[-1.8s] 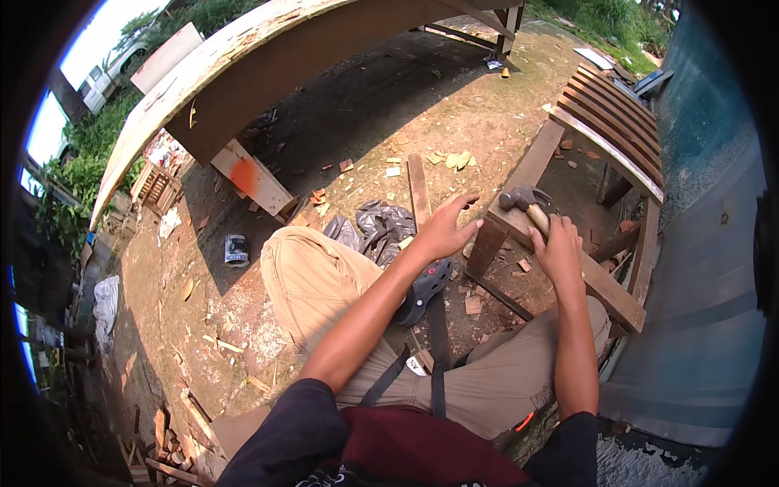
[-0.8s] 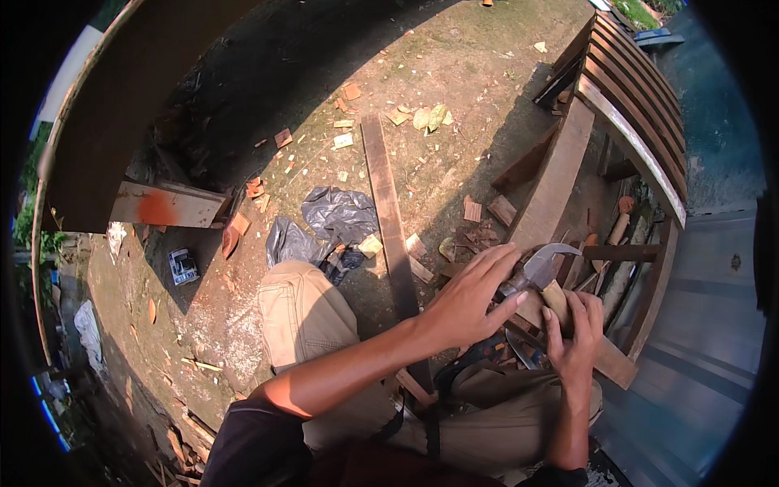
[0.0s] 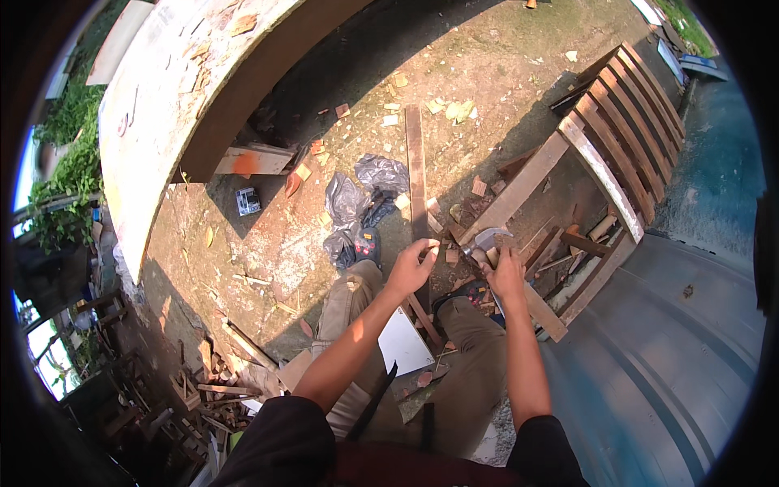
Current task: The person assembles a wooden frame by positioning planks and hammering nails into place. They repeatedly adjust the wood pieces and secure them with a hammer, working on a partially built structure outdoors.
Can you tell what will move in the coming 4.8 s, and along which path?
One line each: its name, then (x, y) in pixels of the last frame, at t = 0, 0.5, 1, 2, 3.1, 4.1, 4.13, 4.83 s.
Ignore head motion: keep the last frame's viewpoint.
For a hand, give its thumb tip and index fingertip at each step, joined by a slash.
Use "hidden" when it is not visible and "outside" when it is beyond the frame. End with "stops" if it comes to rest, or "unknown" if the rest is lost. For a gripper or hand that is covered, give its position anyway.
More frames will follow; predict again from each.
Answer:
long brown plank with white paint streak: (417, 195) (417, 195) (417, 195) (414, 179) (413, 164) (481, 250) (483, 249) (505, 243)
left hand: (436, 250)/(437, 243) (377, 267)/(381, 263) (356, 218)/(363, 221) (393, 240)/(395, 244) (404, 156)/(422, 175) (457, 197)/(465, 203) (461, 196)/(468, 203) (470, 178)/(449, 179)
right hand: (486, 264)/(500, 250) (457, 302)/(472, 296) (407, 255)/(412, 269) (410, 244)/(431, 243) (391, 286)/(419, 272) (570, 346)/(556, 336) (572, 339)/(559, 331) (580, 312)/(567, 313)

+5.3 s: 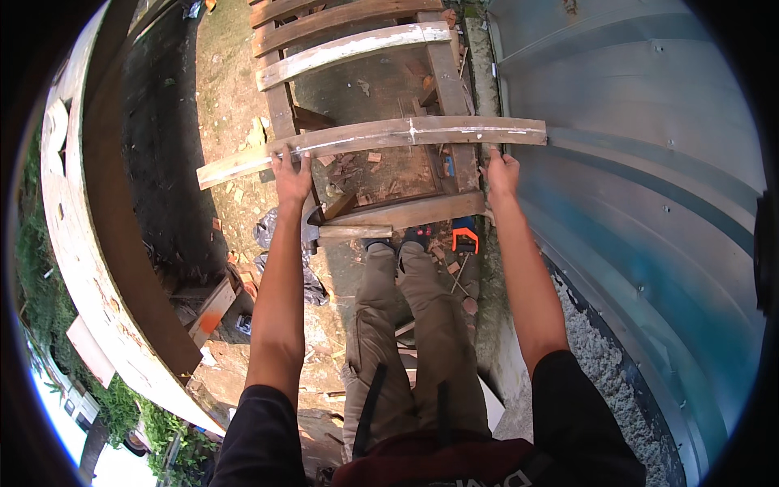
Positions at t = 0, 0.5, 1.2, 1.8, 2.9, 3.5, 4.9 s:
long brown plank with white paint streak: (377, 134) (374, 136) (359, 137) (333, 99) (342, 109) (263, 239) (311, 368)
small wooden stool with white top: (407, 347) (407, 347) (407, 347) (407, 347) (407, 347) hidden (384, 344)
left hand: (310, 154)/(285, 142) (318, 170)/(292, 144) (276, 144)/(282, 147) (236, 136)/(234, 144) (279, 155)/(282, 158) (234, 205)/(268, 181) (384, 349)/(391, 356)
right hand: (491, 147)/(498, 154) (468, 163)/(495, 163) (510, 129)/(502, 137) (451, 80)/(454, 91) (518, 101)/(523, 90) (296, 327)/(280, 281) (371, 387)/(345, 401)

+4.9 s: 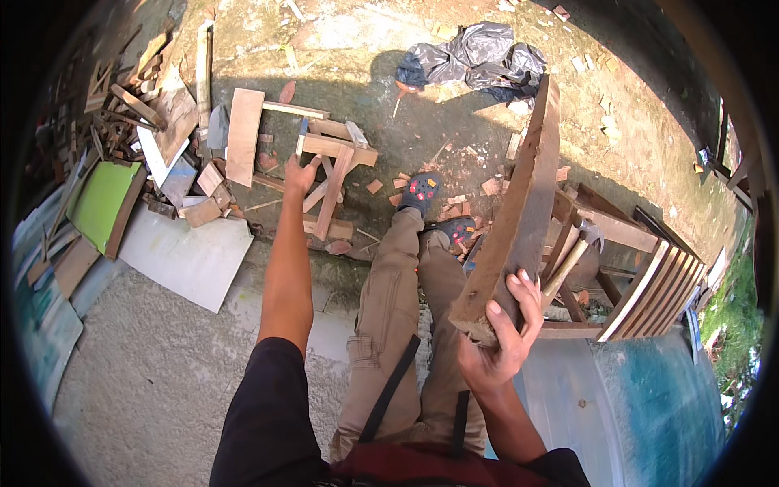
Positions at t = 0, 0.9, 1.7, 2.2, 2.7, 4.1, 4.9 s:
claw hammer with wooden handle: (572, 258) (572, 258) (572, 258) (572, 258) (572, 258) (598, 236) (548, 355)
long brown plank with white paint streak: (523, 207) (541, 213) (635, 239) (616, 274) (609, 309) (573, 239) (564, 248)
small wooden stool with white top: (331, 158) (340, 170) (405, 175) (436, 251) stops
left hand: (320, 157)/(297, 156) (350, 172)/(313, 165) (420, 177)/(395, 176) (417, 169)/(391, 170) (544, 152)/(557, 135) (541, 223)/(584, 222) (542, 227)/(582, 239)
right hand: (462, 316)/(482, 305) (486, 334)/(508, 335) (645, 378)/(652, 382) (613, 387)/(621, 384) (620, 357)/(626, 367) (559, 249)/(569, 256) (539, 344)/(536, 332)

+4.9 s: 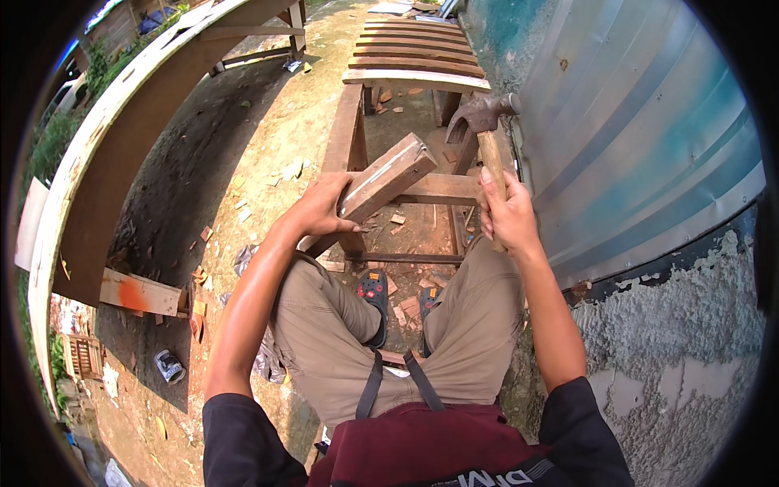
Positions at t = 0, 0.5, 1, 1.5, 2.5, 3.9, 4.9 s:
claw hammer with wooden handle: (489, 149) (437, 135) (441, 135) (450, 142) (513, 257) (441, 197) (466, 196)
long brown plank with white paint streak: (371, 192) (375, 191) (344, 214) (335, 226) (332, 158) (389, 80) (410, 80)
left hand: (356, 229)/(352, 176) (358, 229)/(358, 177) (347, 230)/(321, 198) (295, 240)/(300, 237) (312, 136)/(313, 129) outside outside
right hand: (486, 170)/(480, 182) (439, 158)/(462, 163) (419, 160)/(444, 166) (423, 169)/(438, 174) (484, 268)/(489, 273) (435, 218)/(444, 208) (455, 212)/(457, 223)

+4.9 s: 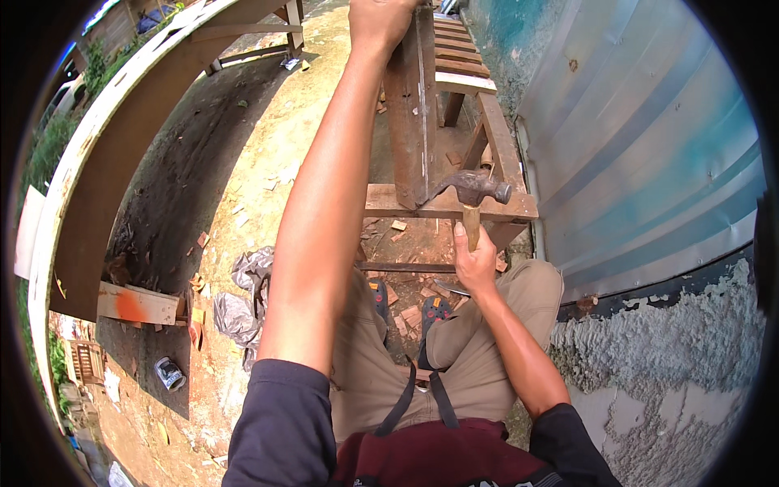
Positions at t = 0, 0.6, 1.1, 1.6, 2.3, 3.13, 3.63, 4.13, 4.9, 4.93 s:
claw hammer with wooden handle: (471, 212) (446, 234) (436, 240) (438, 221) (460, 208) (479, 260) (518, 284) (549, 302) (545, 322) (545, 323)
long brown plank with white paint streak: (411, 85) (442, 82) (437, 93) (441, 92) (425, 84) (341, 32) (351, 124) (401, 127) (423, 166) (423, 167)
left hand: outside (481, 1)/outside outside outside outside outside (341, 92)/(329, 88) (390, 100)/(398, 104) (484, 225)/(474, 212) (482, 221)/(474, 211)
right hand: (459, 228)/(461, 238) (445, 251)/(455, 244) (439, 255)/(451, 245) (436, 240)/(448, 229) (441, 226)/(449, 219) (462, 272)/(458, 280) (524, 283)/(492, 275) (543, 311)/(523, 300) (545, 336)/(522, 327) (544, 337)/(521, 327)

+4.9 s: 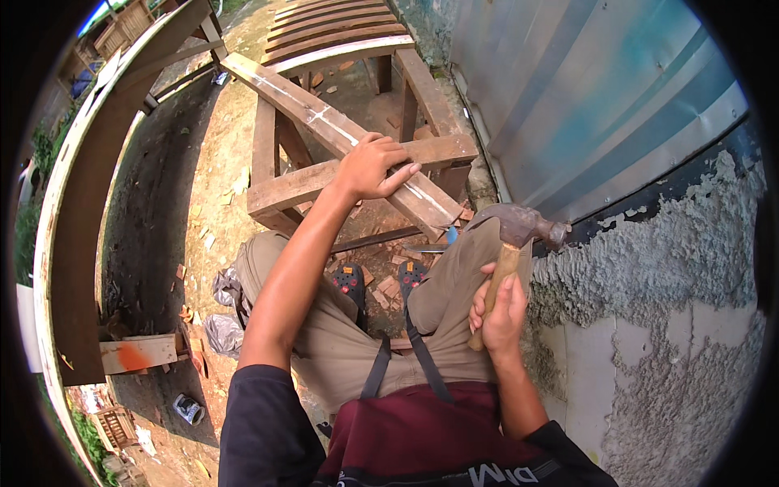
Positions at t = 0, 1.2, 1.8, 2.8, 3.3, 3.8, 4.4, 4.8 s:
claw hammer with wooden handle: (508, 258) (432, 151) (432, 146) (460, 163) (438, 151) (433, 140) (425, 150) (490, 196)
long brown plank with white paint streak: (341, 134) (319, 105) stops
left hand: (415, 169)/(406, 161) (388, 110)/(382, 112) stops
right hand: (509, 273)/(484, 268) (439, 167)/(456, 182) (436, 163)/(458, 177) (470, 175)/(487, 192) (441, 171)/(463, 185) (444, 147)/(475, 168) (434, 162)/(459, 176) (497, 203)/(525, 206)

